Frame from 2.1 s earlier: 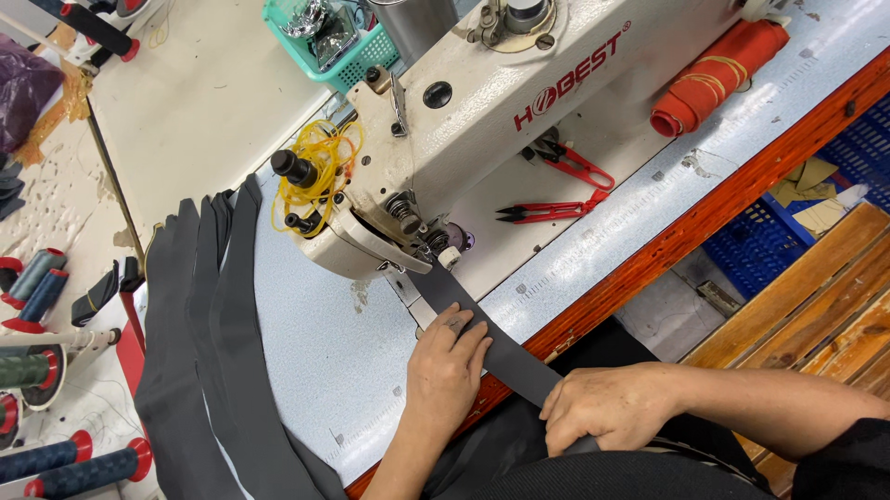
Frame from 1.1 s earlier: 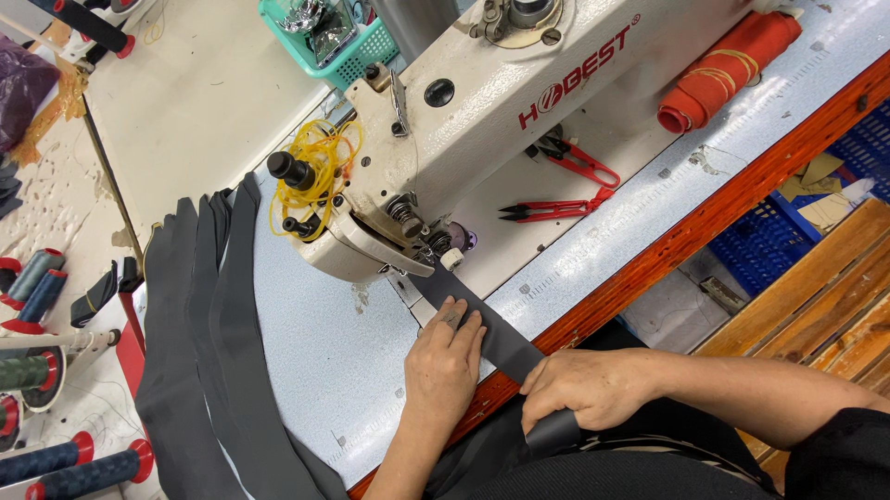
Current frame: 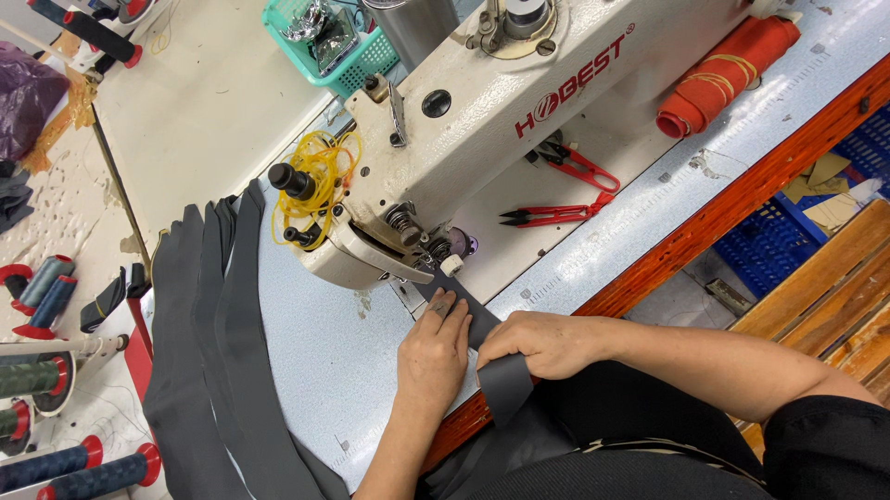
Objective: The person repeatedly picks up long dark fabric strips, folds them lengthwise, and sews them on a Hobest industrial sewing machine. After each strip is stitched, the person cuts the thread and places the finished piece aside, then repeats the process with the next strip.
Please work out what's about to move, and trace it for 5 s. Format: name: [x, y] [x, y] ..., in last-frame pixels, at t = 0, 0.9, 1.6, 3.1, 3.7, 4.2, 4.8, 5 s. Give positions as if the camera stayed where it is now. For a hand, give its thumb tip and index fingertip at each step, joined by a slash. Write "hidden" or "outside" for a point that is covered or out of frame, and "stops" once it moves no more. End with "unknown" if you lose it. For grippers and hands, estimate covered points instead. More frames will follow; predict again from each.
long dark grey fabric strip: [481, 322] [478, 324] [465, 311] [407, 288] [367, 322] [391, 440] [457, 484] [445, 495]
left hand: [468, 315]/[465, 303] [468, 317]/[468, 308] [469, 325]/[465, 312] [399, 248]/[389, 249] [401, 389]/[383, 370] outside outside outside
right hand: [488, 372]/[481, 384] [509, 354]/[492, 346] [496, 329]/[479, 316] [481, 312]/[467, 311] [479, 316]/[468, 316] [403, 371]/[404, 351] [496, 461]/[506, 429] [493, 478]/[506, 450]

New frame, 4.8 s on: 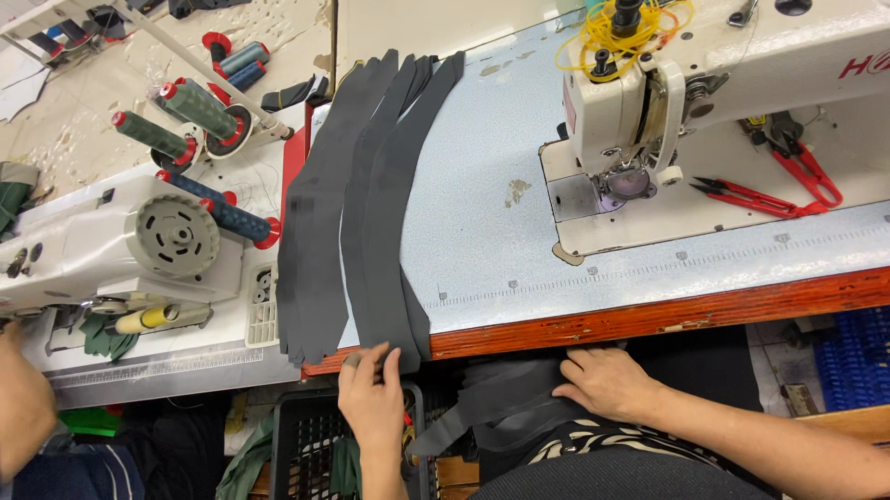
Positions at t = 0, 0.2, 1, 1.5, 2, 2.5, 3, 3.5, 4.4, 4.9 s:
long dark grey fabric strip: [311, 208] [311, 208] [311, 208] [314, 202] [375, 209] [482, 300] [543, 304] [557, 309] [570, 307] [572, 275]
long dark grey fabric strip: [384, 208] [384, 212] [426, 212] [427, 212] [432, 212] [475, 251] [467, 246] hidden hidden hidden
left hand: [392, 353]/[387, 346] [398, 335]/[391, 335] [347, 307]/[339, 302] [301, 290]/[298, 293] [493, 338]/[486, 345] [456, 300]/[441, 261] [473, 211]/[409, 163] [520, 256]/[481, 203] [526, 255]/[496, 217] [536, 222]/[531, 210]
right hand: [553, 391]/[572, 373] [552, 398]/[571, 384] [435, 296]/[420, 298] [429, 283]/[426, 289] [446, 314]/[438, 301] [531, 394]/[513, 388] [636, 411]/[645, 408] [550, 346]/[556, 351] [582, 261]/[587, 235] [568, 363]/[556, 362]

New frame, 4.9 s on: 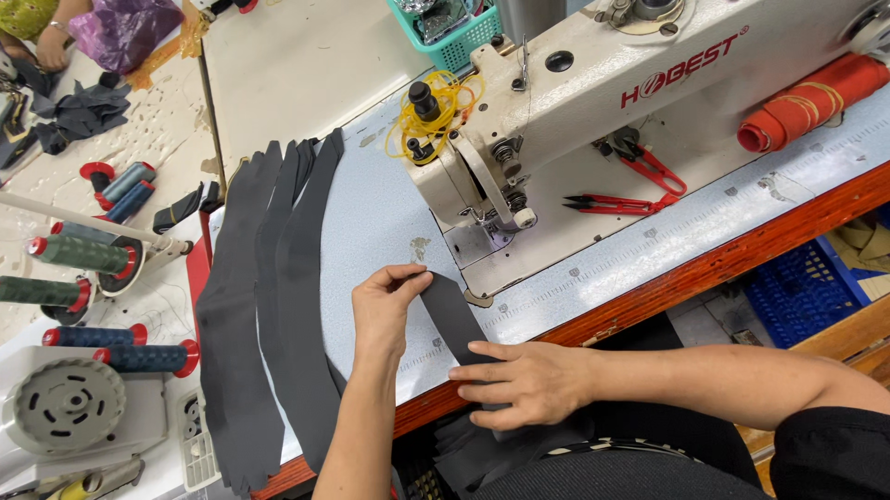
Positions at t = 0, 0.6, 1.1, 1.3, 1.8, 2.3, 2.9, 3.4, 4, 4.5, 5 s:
long dark grey fabric strip: [462, 331] [525, 305] [534, 307] [551, 316] [553, 316] [551, 311] [546, 295] [542, 292] [536, 284] [535, 293] [517, 265]
left hand: [431, 277]/[423, 268] [476, 232]/[470, 244] [481, 232]/[468, 231] [533, 290]/[521, 268] [531, 305]/[527, 290] [533, 303]/[529, 289] [527, 294]/[528, 279] [522, 287]/[522, 273] [517, 271]/[517, 262] [520, 289]/[519, 279] [507, 282]/[511, 270]
right hand: [486, 415]/[477, 417] [573, 422]/[546, 421] [588, 421]/[558, 422] [612, 428]/[582, 428] [592, 427]/[575, 427] [579, 399]/[557, 403] [582, 367]/[546, 377] [573, 356]/[540, 367] [559, 331]/[523, 337] [567, 334]/[551, 322] [536, 309]/[522, 297]

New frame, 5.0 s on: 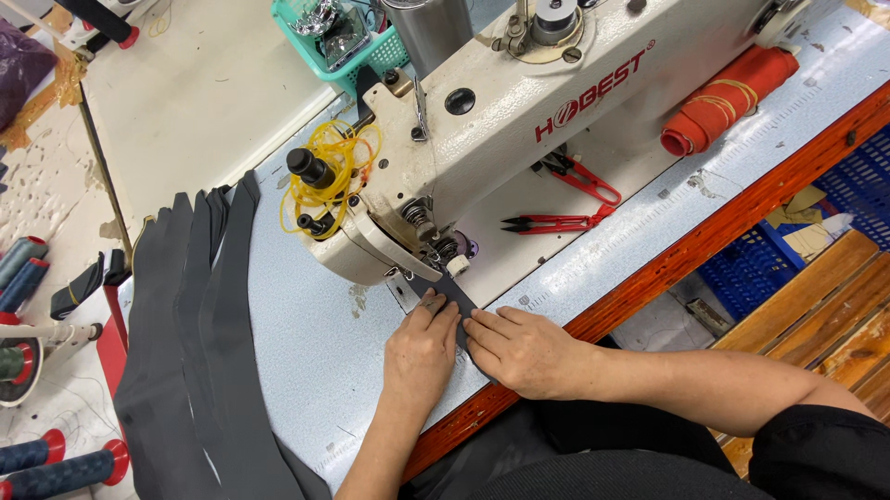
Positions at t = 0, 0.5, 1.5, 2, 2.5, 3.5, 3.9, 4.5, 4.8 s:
long dark grey fabric strip: [458, 303] [461, 313] [431, 290] [420, 279] [411, 285] [381, 432] outside [438, 496] outside
left hand: [452, 318]/[455, 305] [459, 322]/[457, 310] [467, 335]/[462, 314] [438, 307]/[442, 294] [396, 256]/[366, 249] outside outside outside outside
right hand: [484, 350]/[468, 338] [488, 337]/[478, 330] [479, 309]/[462, 306] [481, 289]/[452, 284] [474, 284]/[462, 277] [389, 352]/[358, 319] [452, 462]/[461, 459] [482, 451]/[494, 441] outside

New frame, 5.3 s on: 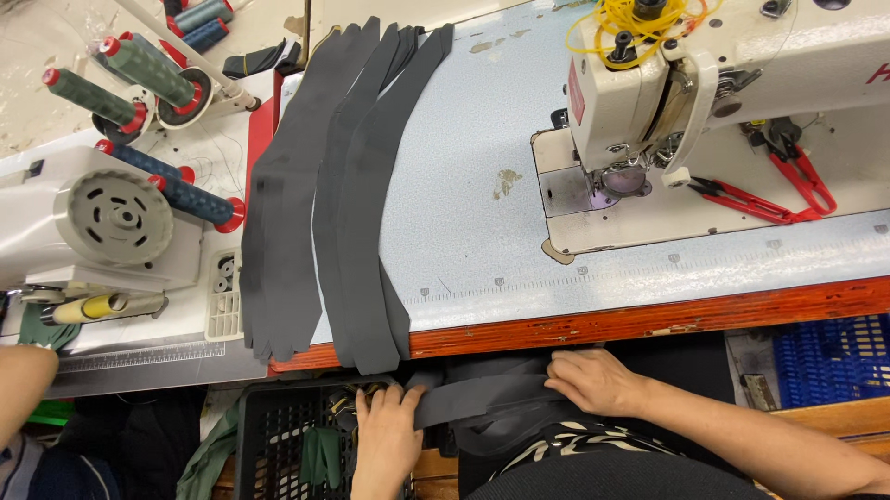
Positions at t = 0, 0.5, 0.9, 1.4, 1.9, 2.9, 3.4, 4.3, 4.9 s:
long dark grey fabric strip: [480, 394] [489, 390] [501, 385] [517, 400] [517, 400] [517, 400] hidden hidden hidden
long dark grey fabric strip: [284, 192] [284, 192] [284, 192] [284, 192] [281, 190] [385, 204] [460, 305] [509, 311] [522, 304]
long dark grey fabric strip: [362, 200] [362, 200] [362, 200] [367, 197] [414, 194] [420, 181] [452, 229] hidden hidden
left hand: [413, 430]/[420, 387] [417, 430]/[411, 408] [370, 341]/[357, 329] [371, 323]/[370, 328] [312, 303]/[299, 296] [442, 322]/[446, 338] [427, 261]/[464, 246] [473, 249]/[468, 238] [498, 259]/[479, 268]
right hand: [547, 381]/[560, 380] [564, 356]/[539, 358] [550, 364]/[540, 347] [473, 359]/[461, 350] [422, 282]/[412, 287] [449, 299]/[444, 284] [545, 392]/[528, 411] [538, 378]/[543, 390] [536, 331]/[536, 340]

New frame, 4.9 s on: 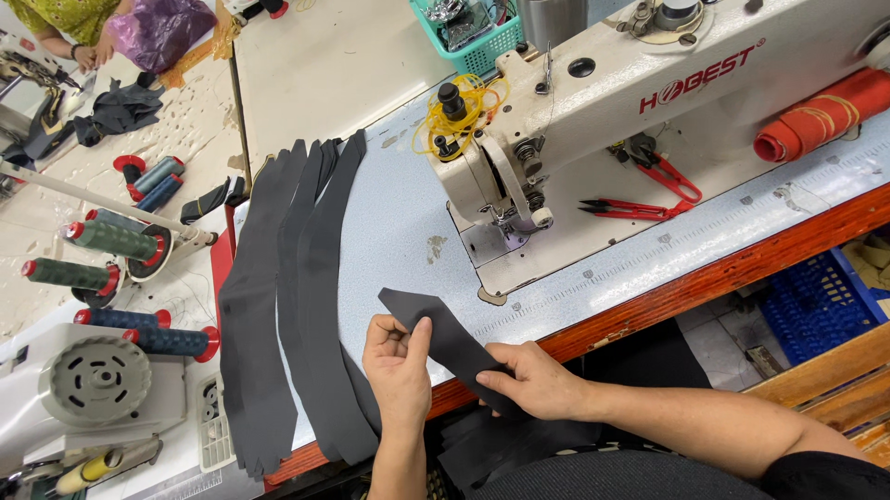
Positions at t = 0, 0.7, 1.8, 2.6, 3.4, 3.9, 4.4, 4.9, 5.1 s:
long dark grey fabric strip: [462, 354] [458, 352] [488, 320] [548, 292] [577, 303] [575, 301] [574, 290] [566, 287] [560, 281]
left hand: [424, 323]/[410, 336] [420, 322]/[405, 327] [449, 266]/[442, 258] [491, 237]/[481, 241] [552, 307]/[545, 287] [544, 297]/[544, 287] [542, 292]/[543, 281] [534, 287]/[539, 278] [534, 284]/[534, 272]
right hand: [478, 376]/[481, 384] [474, 359]/[496, 372] [531, 419]/[513, 420] [597, 407]/[576, 410] [624, 421]/[619, 429] [607, 414]/[593, 416] [589, 388]/[580, 395] [584, 352]/[561, 368] [566, 343]/[551, 353]

